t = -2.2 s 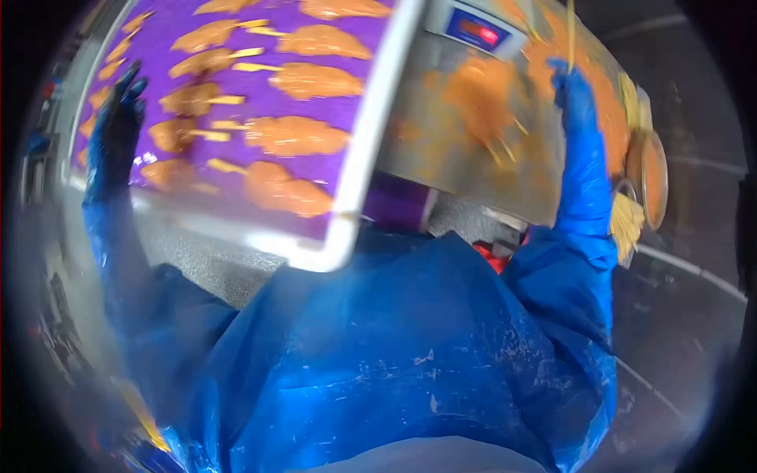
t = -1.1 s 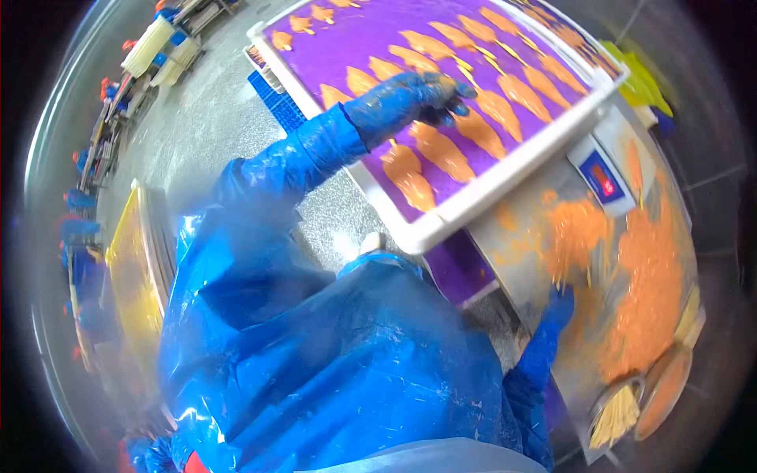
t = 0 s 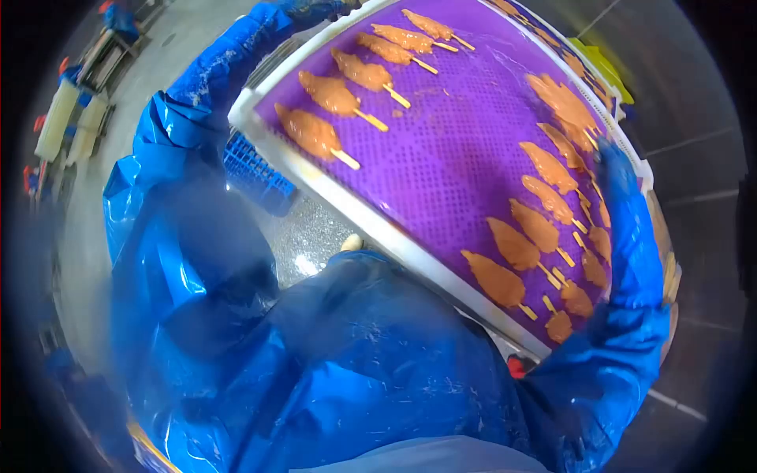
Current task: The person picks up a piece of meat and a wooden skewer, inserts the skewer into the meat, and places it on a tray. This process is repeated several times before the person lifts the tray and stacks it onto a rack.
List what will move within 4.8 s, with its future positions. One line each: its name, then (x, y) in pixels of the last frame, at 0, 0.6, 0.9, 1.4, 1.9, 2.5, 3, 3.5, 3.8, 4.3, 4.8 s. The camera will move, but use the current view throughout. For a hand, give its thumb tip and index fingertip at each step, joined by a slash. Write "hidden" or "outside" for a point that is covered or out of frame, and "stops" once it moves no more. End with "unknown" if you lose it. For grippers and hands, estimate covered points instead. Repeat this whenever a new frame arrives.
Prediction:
marinated meat on a wooden skewer: (561, 104) (440, 12) (439, 8) (447, 15) (441, 10) stops
marinated meat on a wooden skewer: (571, 102) (446, 2) outside stops
wooden skewer: (643, 179) (486, 18) (493, 2) (488, 18) (481, 28) (471, 37) (471, 30) (465, 14) (475, 19) (492, 29) (468, 35)
left hand: (347, 9)/(362, 6) outside (434, 12)/(443, 7) (435, 10)/(445, 5) (426, 11)/(432, 6) (428, 28)/(437, 16) (425, 19)/(432, 5) (423, 4)/(434, 0) outside (428, 4)/outside (417, 26)/(426, 15)
right hand: (599, 137)/(596, 149) (478, 27)/(490, 34) (482, 16)/(494, 22) (501, 25)/(511, 32) (503, 40)/(508, 47) (491, 47)/(499, 56) (491, 39)/(497, 47) (479, 19)/(488, 24) (490, 24)/(499, 32) (512, 40)/(520, 50) (493, 52)/(496, 60)

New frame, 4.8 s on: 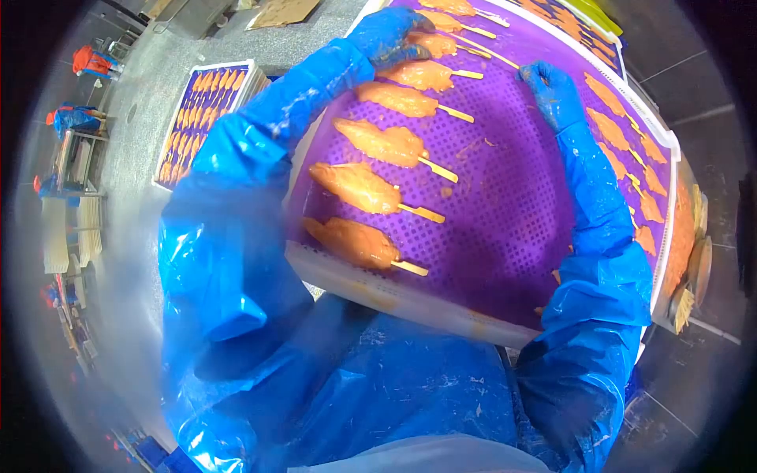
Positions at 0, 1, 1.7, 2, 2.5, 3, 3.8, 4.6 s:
wooden skewer: (485, 50) (568, 96) (624, 269) (625, 294) (660, 286) stops
piece of orange marinated meat: hidden hidden hidden hidden hidden (681, 246) (668, 274) (661, 289)
left hand: (426, 56)/(430, 36) (400, 109)/(414, 84) (489, 252)/(486, 216) (620, 330)/(625, 303) (673, 335)/(673, 318) (671, 254)/(672, 251) (660, 283)/(663, 276) (656, 290)/(661, 284)
right hand: (522, 70)/(523, 75) (609, 129)/(601, 131) (677, 349)/(675, 339) (623, 315)/(619, 311) (658, 301)/(657, 298) (664, 301)/(664, 299) stops

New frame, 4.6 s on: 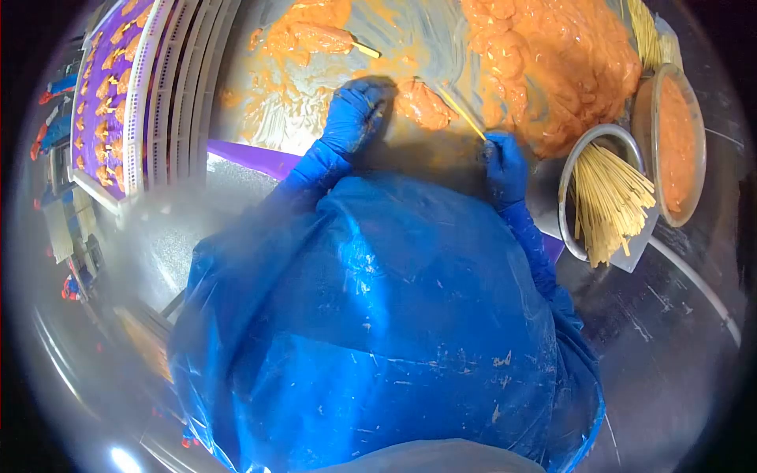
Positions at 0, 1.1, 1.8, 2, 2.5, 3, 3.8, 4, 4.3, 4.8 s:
wooden skewer: (462, 114) (468, 95) (440, 85) (438, 83) (500, 78) (508, 136) (479, 131) (479, 127) (472, 127) (464, 124)
piece of orange marinated meat: (422, 104) (436, 97) (436, 98) (437, 96) (437, 108) stops
left hand: (386, 106)/(396, 88) (420, 121)/(438, 106) (428, 117)/(446, 105) (428, 116)/(443, 104) (430, 113)/(443, 99) (411, 107)/(427, 87) (429, 115)/(436, 100) (430, 116)/(438, 103) stops
right hand: (490, 144)/(489, 139) (499, 120)/(498, 109) (473, 118)/(462, 102) (470, 112)/(460, 98) (516, 116)/(513, 101) (522, 169)/(521, 155) (511, 159)/(507, 149) (511, 152)/(508, 144) (503, 148)/(504, 141) (492, 145)/(494, 140)

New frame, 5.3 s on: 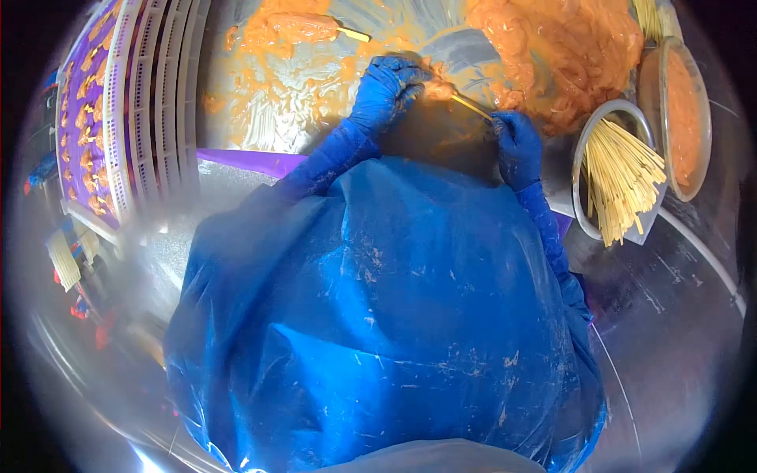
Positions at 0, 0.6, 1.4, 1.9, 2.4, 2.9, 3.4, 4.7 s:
wooden skewer: (464, 102) (460, 97) (453, 94) (448, 90) (448, 90) (449, 89) (444, 86) (449, 98)
piece of orange marinated meat: (433, 85) (431, 85) (425, 79) (424, 78) (411, 77) stops
left hand: (417, 88)/(429, 76) (425, 93)/(430, 78) (408, 82)/(413, 69) (410, 83)/(415, 70) (383, 70)/(383, 57) (386, 76)/(390, 66) (389, 77)/(393, 69) (451, 116)/(457, 66)
right hand: (497, 122)/(496, 118) (496, 115)/(497, 111) (478, 108)/(480, 106) (470, 99)/(472, 96) (461, 96)/(462, 92) (465, 94)/(464, 89) (458, 88)/(457, 84) (457, 98)/(454, 101)

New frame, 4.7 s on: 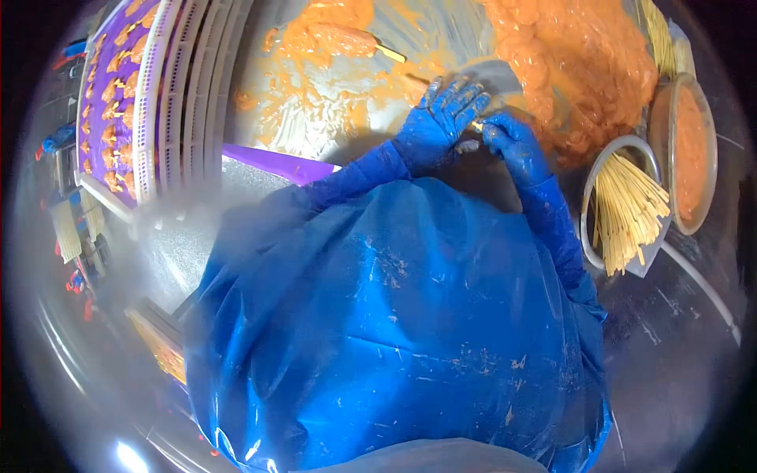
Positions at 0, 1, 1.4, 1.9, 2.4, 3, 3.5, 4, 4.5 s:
wooden skewer: (473, 124) hidden hidden (346, 79) stops
piece of orange marinated meat: (442, 99) (349, 69) (315, 61) stops
piece of orange marinated meat: hidden (528, 43) (494, 70) (478, 83) (490, 94) (491, 109) (487, 121) (483, 123) (483, 128)
strip of orange marinated meat: hidden hidden (473, 37) (449, 59) stops
wooden skewer: hidden hidden hidden hidden (593, 134) (521, 133) (512, 147) stops
small bunch of wooden skewers: hidden hidden hidden hidden (614, 139) (541, 140) (528, 156) stops
left hand: (474, 142)/(484, 95) (513, 56)/(531, 36) (469, 98)/(491, 79) (444, 107)/(465, 95) (483, 81)/(500, 72) (476, 95)/(480, 84) (481, 120)/(493, 114) (477, 123)/(485, 114) (478, 130)/(488, 121)
right hand: (482, 125)/(478, 127) (628, 203)/(636, 199) (633, 198)/(635, 191) (653, 196)/(659, 192) (596, 168)/(597, 170) (535, 166)/(535, 160) (530, 177)/(531, 171) (531, 176)/(533, 170) (527, 173)/(527, 166)

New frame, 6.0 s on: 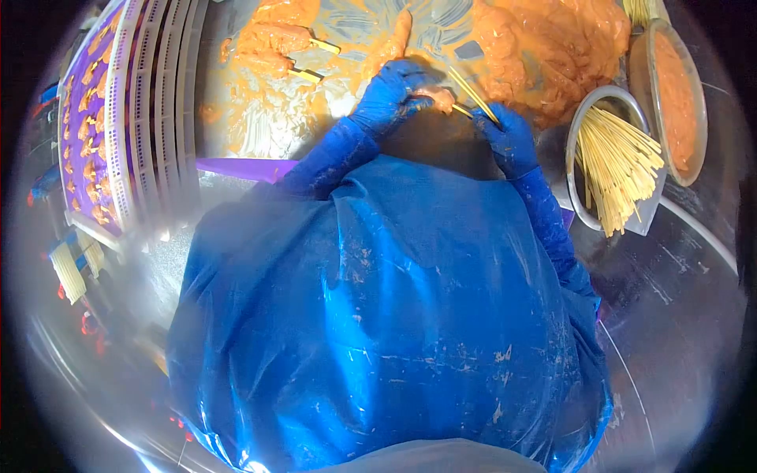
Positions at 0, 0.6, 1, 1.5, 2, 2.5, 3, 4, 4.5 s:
piece of orange marinated meat: (433, 96) (429, 96) (424, 93) (423, 94) (426, 92) (412, 85) (418, 95) (419, 97) (334, 93)
wooden skewer: (460, 109) (458, 106) (453, 105) (448, 101) (459, 109) (453, 109) (449, 108) (445, 107) (376, 100)
small bunch of wooden skewers: (473, 95) (470, 91) (458, 86) (451, 81) (490, 101) (472, 94) (467, 93) (456, 86) (392, 66)
left hand: (428, 99)/(434, 82) (418, 98)/(422, 82) (412, 92)/(414, 76) (409, 93)/(414, 80) (423, 104)/(432, 68) (445, 126)/(455, 81) (422, 111)/(425, 66) (432, 116)/(434, 74) (382, 114)/(379, 73)
right hand: (477, 119)/(478, 116) (473, 112)/(474, 114) (463, 110)/(463, 105) (456, 106)/(457, 103) (482, 129)/(480, 129) (472, 123)/(472, 124) (466, 120)/(468, 124) (458, 114)/(460, 119) (385, 103)/(380, 101)

